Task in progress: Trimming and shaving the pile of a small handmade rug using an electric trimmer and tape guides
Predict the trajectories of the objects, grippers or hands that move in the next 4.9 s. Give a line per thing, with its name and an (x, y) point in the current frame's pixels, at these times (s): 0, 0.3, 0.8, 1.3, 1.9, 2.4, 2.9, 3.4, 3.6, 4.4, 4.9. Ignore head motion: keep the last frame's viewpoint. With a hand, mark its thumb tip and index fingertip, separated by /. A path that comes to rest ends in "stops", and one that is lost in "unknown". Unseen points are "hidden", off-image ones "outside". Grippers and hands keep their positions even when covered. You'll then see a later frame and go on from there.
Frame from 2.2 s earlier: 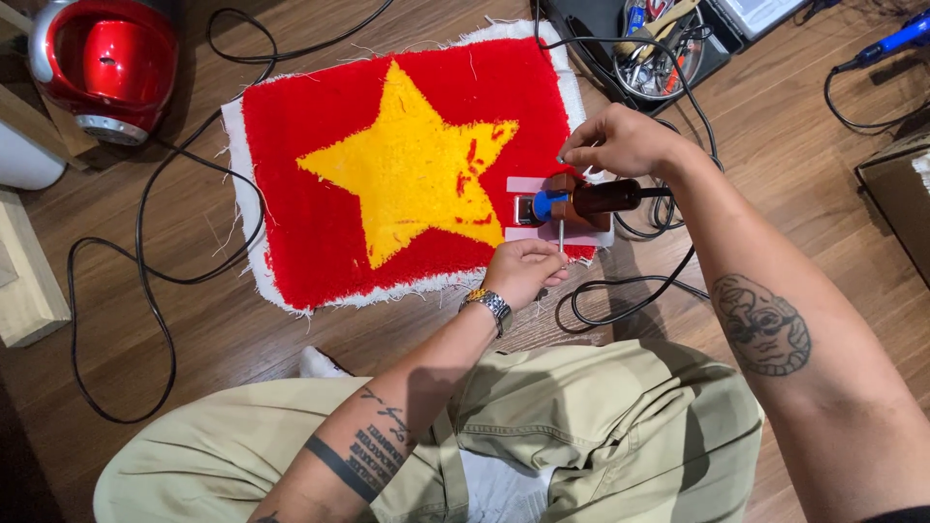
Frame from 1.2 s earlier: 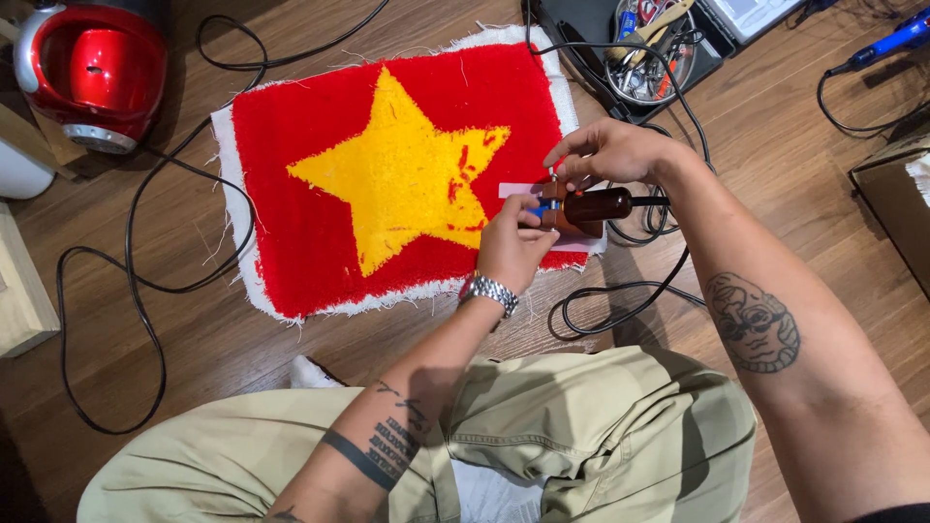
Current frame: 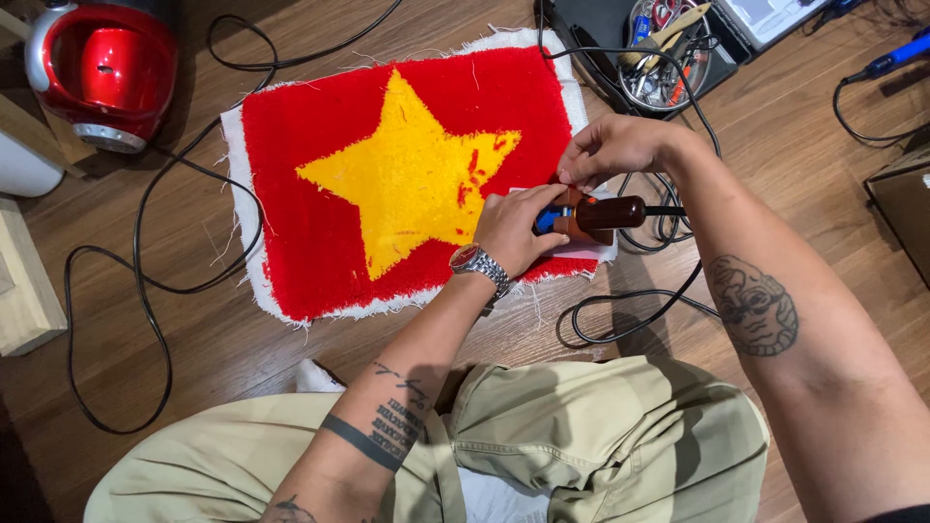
left hand: (560, 240)/(564, 186) (561, 240)/(563, 186) (562, 239)/(564, 186) (562, 238)/(563, 185) (560, 239)/(561, 185) (560, 238)/(562, 185) (561, 238)/(562, 184) (562, 243)/(563, 187) (565, 247)/(543, 204) (566, 243)/(558, 195) (567, 242)/(559, 194)

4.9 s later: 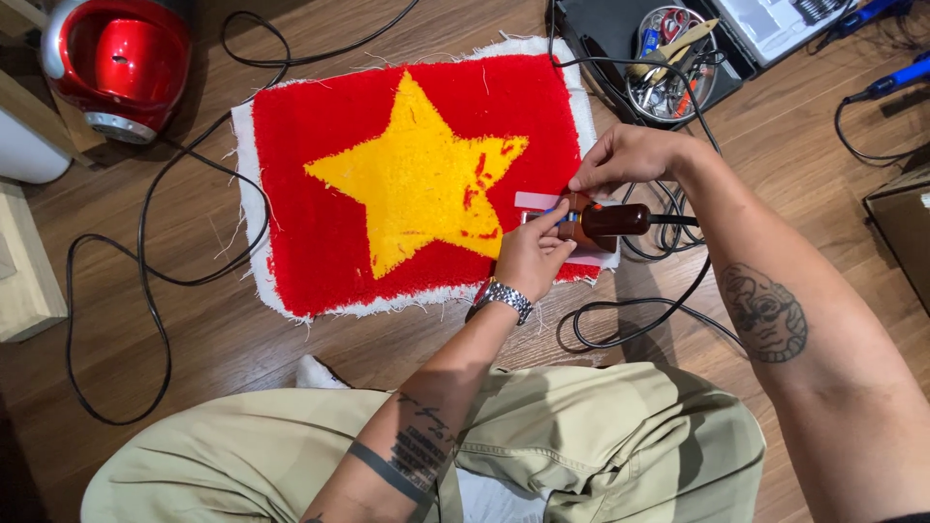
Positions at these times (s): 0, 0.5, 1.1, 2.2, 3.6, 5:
electric trimmer with guide base: (586, 222) (582, 220) (584, 221) (568, 218) (526, 250) (529, 250)
metal wing nut: hidden hidden (571, 190) (587, 187) (567, 232) (571, 238)
left hand: (572, 246)/(566, 200) (571, 243)/(553, 224) (587, 235)/(568, 228) (563, 233)/(556, 217) (500, 260)/(511, 228) (502, 262)/(513, 229)
right hand: (577, 190)/(575, 187) (571, 184)/(564, 191) (573, 185)/(563, 189) (598, 185)/(580, 179) (586, 235)/(567, 213) (608, 313)/(590, 215)

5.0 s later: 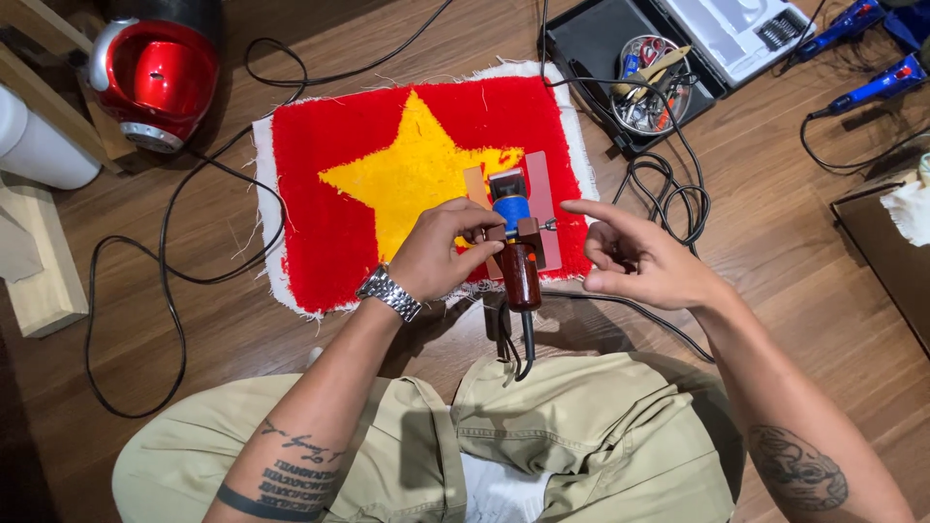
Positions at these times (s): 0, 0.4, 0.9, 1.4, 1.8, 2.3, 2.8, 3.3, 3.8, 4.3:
electric trimmer with guide base: (516, 238) (519, 238) (524, 237) (525, 238) (528, 242) (525, 243) (524, 254) (525, 253) (525, 264) (523, 264)
metal wing nut: (551, 225) (552, 227) (554, 230) (556, 232) (559, 236) (556, 236) (557, 245) (557, 238) (558, 243) (556, 248)
left hand: (492, 249)/(501, 221) (495, 247)/(505, 219) (500, 248)/(509, 222) (500, 250)/(511, 223) (505, 254)/(516, 226) (502, 253)/(513, 226) (502, 259)/(514, 233) stops
right hand: (584, 289)/(567, 206) (586, 294)/(569, 199) (578, 298)/(572, 261) (580, 273)/(572, 231) (569, 237)/(566, 245) (564, 246)/(562, 224) (567, 251)/(557, 237) (560, 250)/(562, 239) (563, 241)/(561, 256) (563, 259)/(558, 233)

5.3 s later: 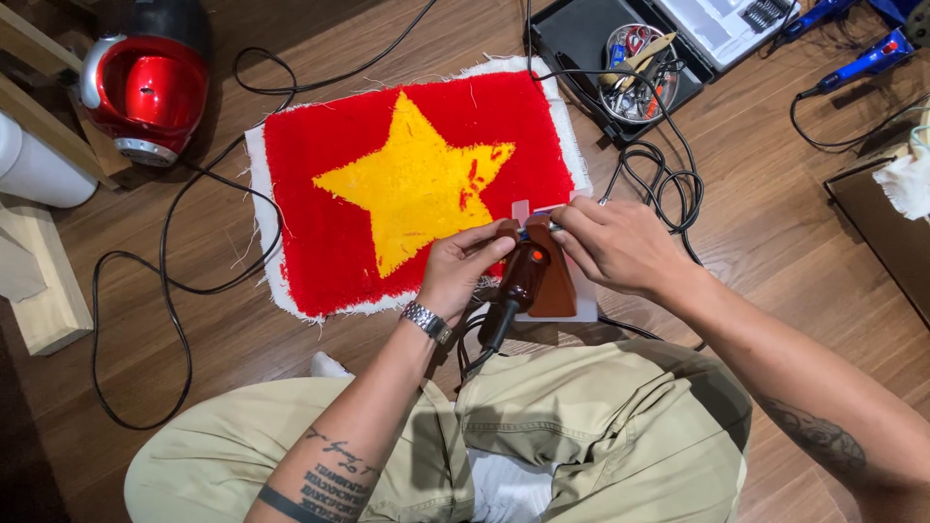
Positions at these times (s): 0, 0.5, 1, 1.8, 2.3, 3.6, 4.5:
electric trimmer with guide base: (532, 264) (529, 259) (515, 260) (531, 270) (523, 260) (520, 259) (524, 227)
right hand: (559, 234)/(558, 221) (564, 220)/(570, 253) (562, 241)/(554, 212) (565, 233)/(554, 228) (560, 227)/(567, 251) (559, 219)/(559, 252) (583, 184)/(581, 222)

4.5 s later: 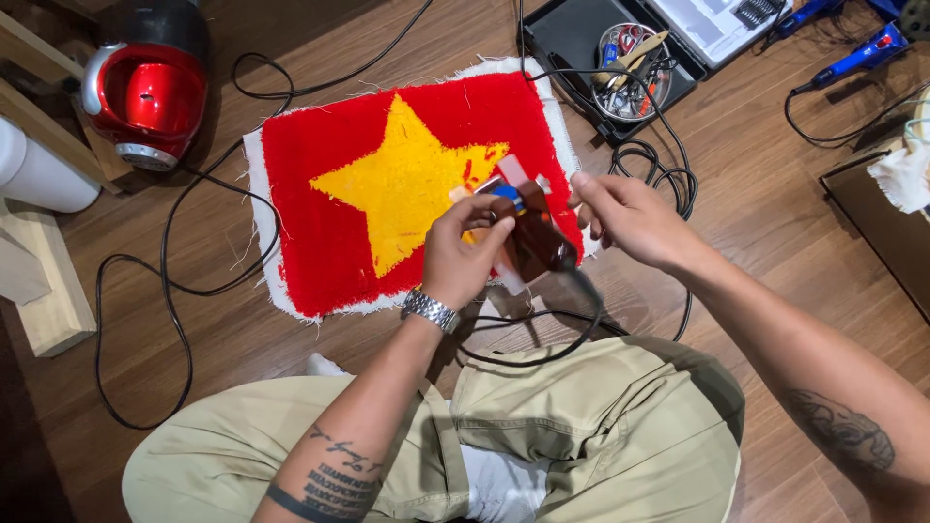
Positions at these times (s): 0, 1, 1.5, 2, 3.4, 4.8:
electric trimmer with guide base: (522, 221) (603, 191) (624, 212) (610, 227) (456, 264) (555, 240)
metal wing nut: hidden hidden (622, 183) (602, 199) (446, 237) (545, 217)
left hand: (511, 224)/(499, 201) (606, 206)/(587, 202) (628, 229)/(611, 223) (607, 239)/(592, 236) (262, 287)/(250, 271) (333, 276)/(318, 235)
right hand: (580, 178)/(578, 216) (620, 281)/(630, 254) (660, 270)/(681, 232) (604, 266)/(607, 211) (455, 299)/(454, 244) (561, 267)/(550, 238)

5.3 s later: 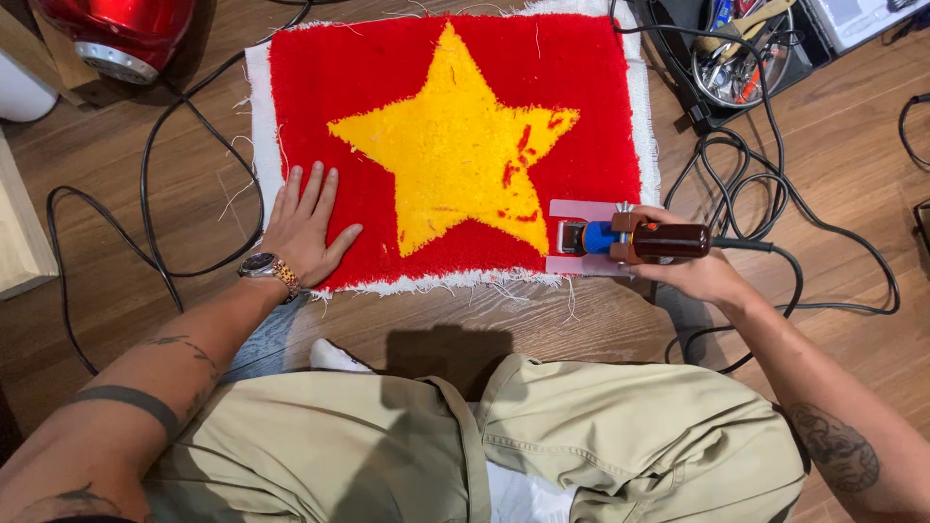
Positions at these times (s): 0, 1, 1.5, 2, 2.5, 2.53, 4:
electric trimmer with guide base: (628, 238) (601, 231) (579, 230) (552, 230) (526, 230) (524, 230) (544, 225)
metal wing nut: (623, 208) (592, 199) (568, 199) (541, 199) (516, 198) (512, 198) (533, 191)
right hand: (615, 283)/(617, 215) (591, 264)/(587, 201) (573, 265)/(569, 204) (550, 266)/(544, 203) (536, 266)/(532, 203) stops

